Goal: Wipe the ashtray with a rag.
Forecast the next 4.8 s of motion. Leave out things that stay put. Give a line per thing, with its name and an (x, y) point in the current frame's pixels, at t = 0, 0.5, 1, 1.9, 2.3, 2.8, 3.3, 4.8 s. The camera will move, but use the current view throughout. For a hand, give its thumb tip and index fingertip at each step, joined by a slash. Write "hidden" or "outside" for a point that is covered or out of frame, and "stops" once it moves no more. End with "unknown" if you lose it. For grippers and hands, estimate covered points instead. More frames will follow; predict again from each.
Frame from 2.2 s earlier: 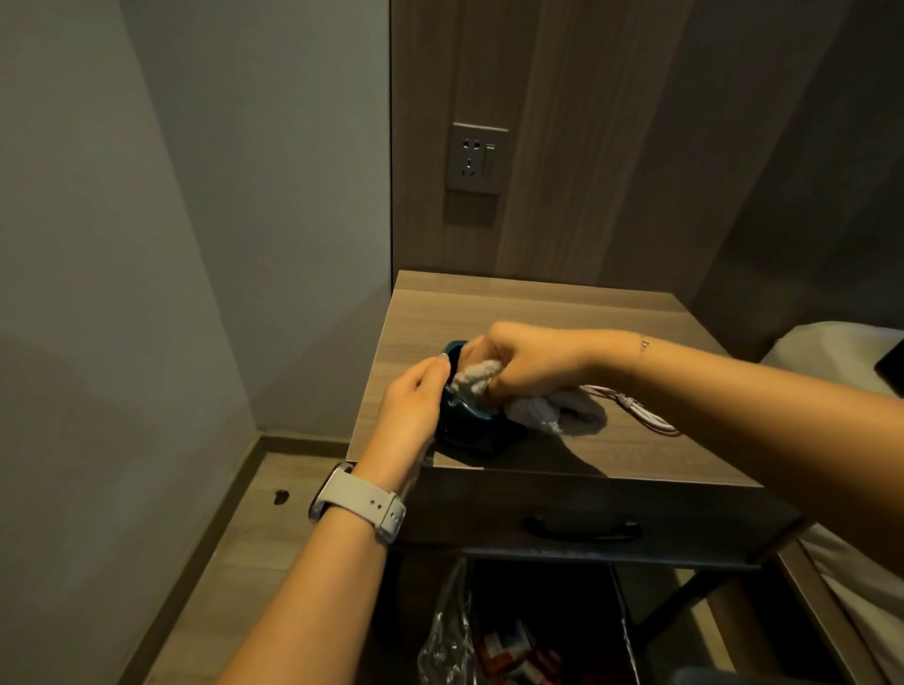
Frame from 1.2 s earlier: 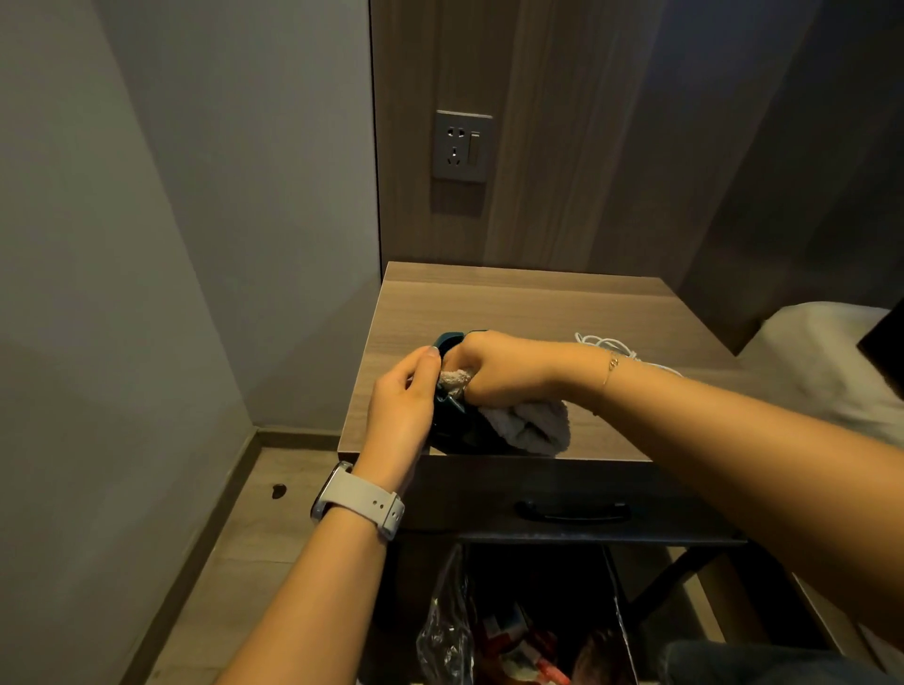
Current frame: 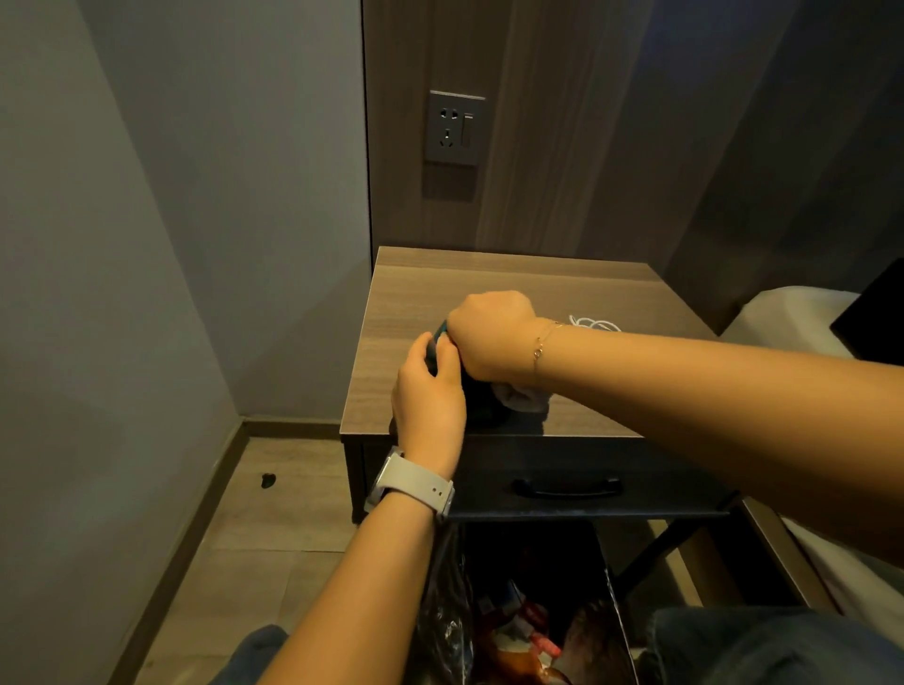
dark teal ceramic ashtray: (473, 388) (493, 380) (483, 380) (499, 360) (499, 356) (487, 366) (475, 368) (630, 538)
light grey rag: (520, 395) (551, 379) (556, 379) (607, 368) (603, 405) (568, 392) (544, 403) (777, 632)
left hand: (445, 333)/(457, 340) (463, 339)/(480, 363) (458, 334)/(460, 329) (451, 332)/(459, 314) (452, 328)/(457, 312) (445, 336)/(452, 317) (452, 337)/(441, 320) (593, 481)/(606, 463)
right hand: (454, 343)/(467, 347) (490, 323)/(508, 328) (492, 365)/(495, 372) (580, 322)/(568, 308) (584, 358)/(572, 345) (522, 331)/(503, 314) (480, 361)/(491, 362) (675, 559)/(633, 534)

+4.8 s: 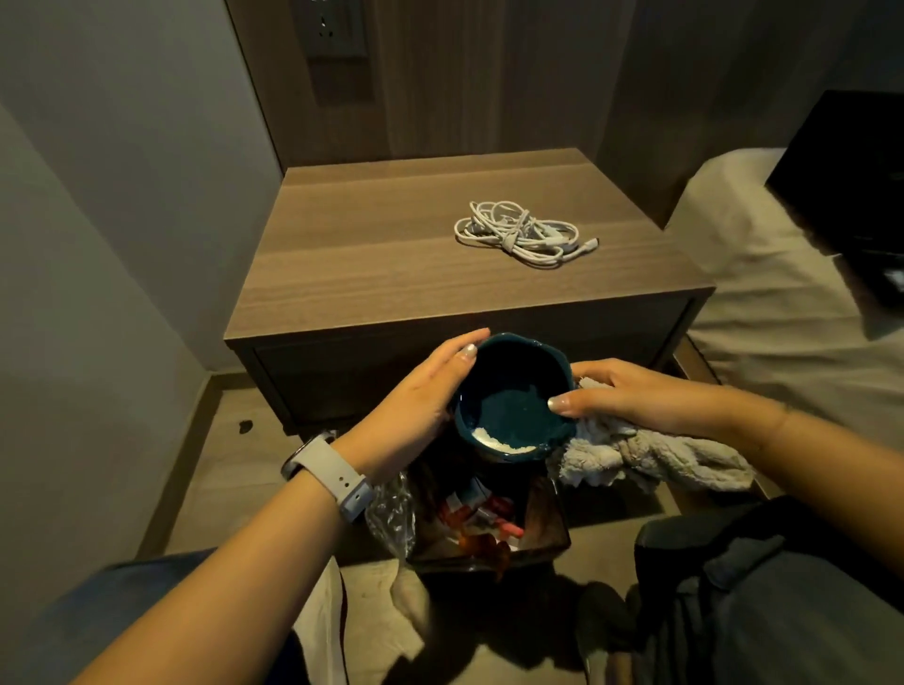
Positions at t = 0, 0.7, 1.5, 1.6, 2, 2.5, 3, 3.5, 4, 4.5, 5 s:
dark teal ceramic ashtray: (514, 397) (478, 436) (466, 366) (457, 326) (436, 233) (370, 238) (377, 222) (410, 200) (428, 270) (416, 248) (394, 261)
light grey rag: (643, 455) (619, 428) (594, 438) (590, 407) (513, 226) (491, 297) (476, 290) (502, 317) (523, 318) (516, 313) (448, 274)
left hand: (473, 349)/(495, 334) (408, 417)/(423, 410) (430, 325)/(446, 303) (408, 277)/(431, 269) (373, 186)/(391, 193) (311, 216)/(341, 233) (312, 209)/(342, 231) (358, 183)/(314, 170) (400, 246)/(391, 214) (402, 235)/(381, 193) (354, 235)/(404, 248)
right hand: (549, 406)/(522, 395) (525, 479)/(509, 421) (501, 374)/(491, 372) (503, 320)/(490, 338) (518, 131)/(504, 153) (469, 242)/(471, 235) (459, 248)/(440, 206) (473, 225)/(461, 234) (460, 246)/(476, 256) (449, 257)/(451, 214) (428, 282)/(437, 215)

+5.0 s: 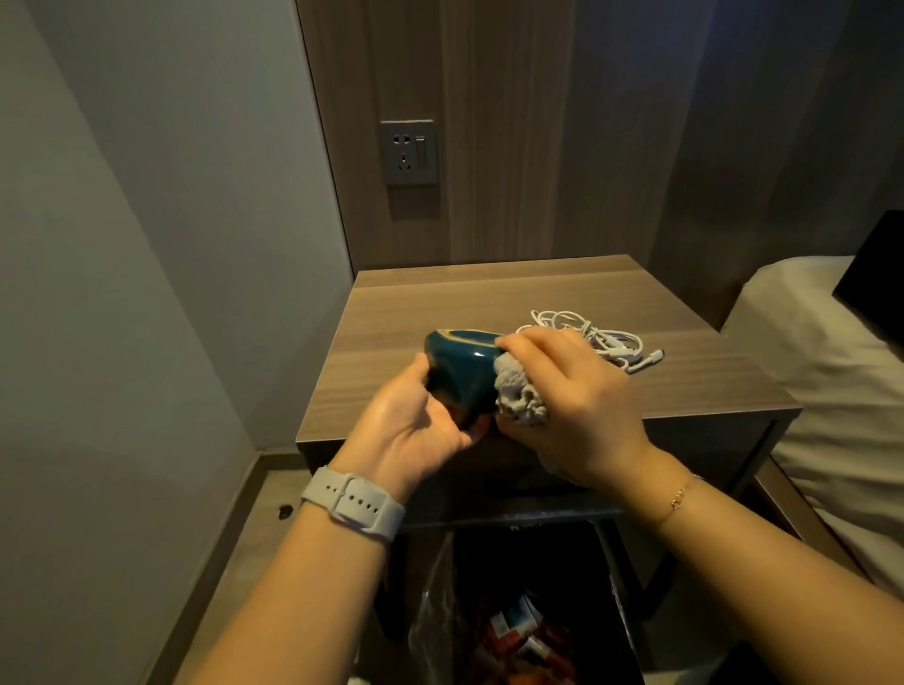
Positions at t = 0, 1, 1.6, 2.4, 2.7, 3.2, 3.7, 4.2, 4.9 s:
dark teal ceramic ashtray: (465, 374) (489, 422) (480, 391) (478, 377) (473, 371) (510, 390) (485, 402) (499, 410) (449, 352)
light grey rag: (520, 391) (553, 458) (624, 507) (605, 426) (621, 503) (639, 442) (564, 429) (591, 437) (533, 383)
left hand: (427, 348)/(472, 359) (492, 377)/(497, 384) (430, 342)/(452, 355) (423, 323)/(445, 337) (421, 324)/(442, 333) (458, 334)/(494, 356) (484, 332)/(501, 349) (472, 331)/(492, 355) (453, 343)/(492, 345)
right hand: (499, 398)/(510, 335) (500, 378)/(490, 347) (539, 423)/(516, 408) (566, 348)/(557, 313) (567, 422)/(550, 389) (558, 361)/(545, 340) (516, 321)/(512, 307) (537, 339)/(538, 348) (532, 291)/(517, 281)

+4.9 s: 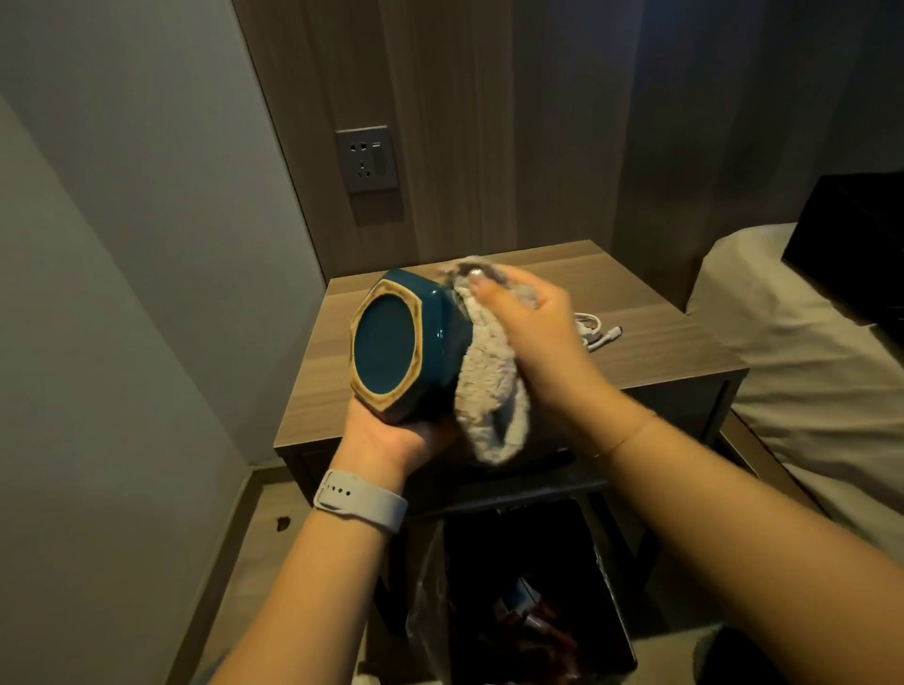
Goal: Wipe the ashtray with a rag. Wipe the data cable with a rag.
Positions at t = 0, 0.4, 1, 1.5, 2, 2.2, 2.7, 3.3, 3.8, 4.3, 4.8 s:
dark teal ceramic ashtray: (410, 346) (399, 316) (362, 296) (380, 300) (371, 302) stops
light grey rag: (489, 367) (500, 390) (537, 414) (551, 400) (666, 401) (661, 399) (657, 403) (608, 441) (584, 498) (567, 331) (574, 464)
coiled white data cable: (526, 318) (526, 318) (526, 318) (526, 318) (544, 328) (548, 320) (562, 300) (474, 326) (466, 323) (417, 362) (478, 475)
coiled white data cable: (566, 324) (566, 324) (566, 324) (566, 324) (573, 337) (577, 326) (583, 301) (501, 433) (494, 433) (519, 273) (509, 312)
left hand: (413, 338)/(450, 336) (378, 320)/(407, 304) (368, 293)/(366, 303) (378, 304)/(378, 285) (541, 343)/(557, 307) (547, 334)/(549, 308) (549, 301)/(546, 296) (464, 303)/(469, 301) (461, 304)/(468, 300) (415, 331)/(443, 334) (484, 467)/(497, 461)
right hand: (478, 281)/(466, 274) (486, 303)/(473, 294) (497, 347)/(506, 366) (513, 341)/(515, 335) (636, 339)/(632, 338) (632, 333)/(624, 325) (622, 330)/(616, 314) (547, 376)/(534, 356) (486, 432)/(523, 455) (509, 284)/(530, 299) (523, 385)/(514, 369)

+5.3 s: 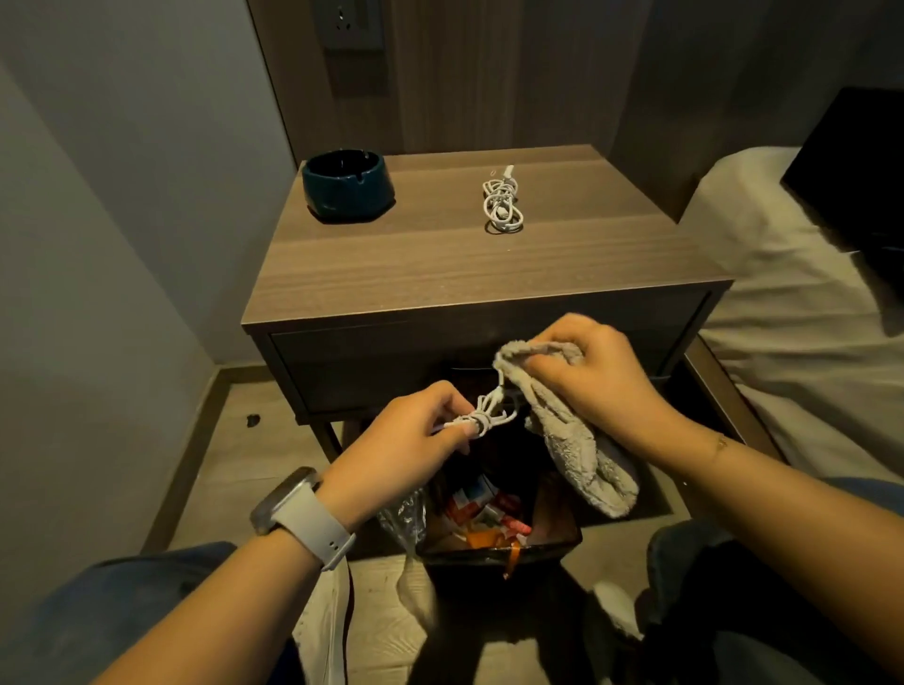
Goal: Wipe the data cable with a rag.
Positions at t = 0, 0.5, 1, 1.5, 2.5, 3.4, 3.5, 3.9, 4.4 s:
light grey rag: (572, 431) (604, 469) (572, 503) (596, 465) (538, 450) (573, 458) (559, 428) (593, 448) (511, 312)
coiled white data cable: (477, 417) (479, 423) (444, 354) (449, 397) (448, 419) (437, 412) (427, 413) (432, 392) (374, 220)
left hand: (482, 420)/(482, 417) (471, 419)/(480, 414) (449, 371)/(465, 340) (421, 356)/(427, 348) (442, 418)/(448, 416) (420, 437)/(435, 429) (412, 434)/(424, 420) (413, 389)/(424, 384) (355, 225)/(356, 222)
right hand: (524, 356)/(522, 351) (535, 414)/(537, 415) (444, 417)/(449, 434) (488, 403)/(490, 400) (485, 380)/(487, 382) (523, 393)/(524, 397) (520, 356)/(521, 356) (524, 394)/(523, 390) (486, 234)/(481, 231)

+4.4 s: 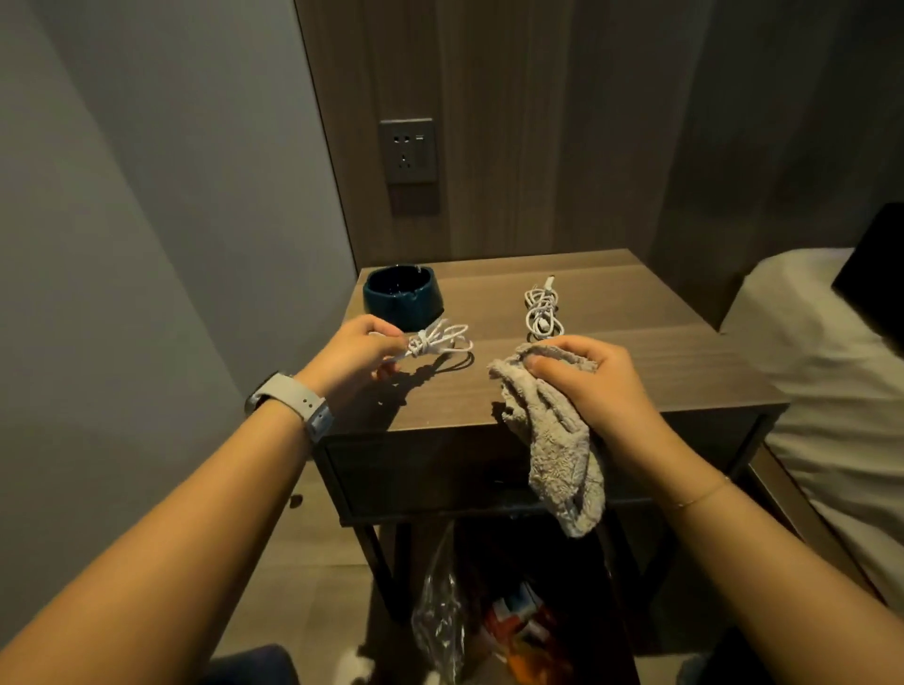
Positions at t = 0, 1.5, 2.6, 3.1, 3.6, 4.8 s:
light grey rag: (554, 438) (627, 398) (572, 544) (590, 593) (571, 592) (581, 610)
coiled white data cable: (425, 340) (400, 343) stops
coiled white data cable: (542, 311) (548, 348) (514, 549) (510, 533) (496, 550) (477, 540)
left hand: (408, 345)/(409, 343) (558, 366)/(545, 359) (502, 545)/(504, 534) (515, 542)/(521, 554) (489, 524)/(499, 534) (460, 537)/(438, 479)
right hand: (528, 362)/(524, 358) (611, 396)/(611, 370) (549, 492)/(542, 480) (522, 499)/(533, 521) (520, 505)/(521, 478) (510, 539)/(505, 527)

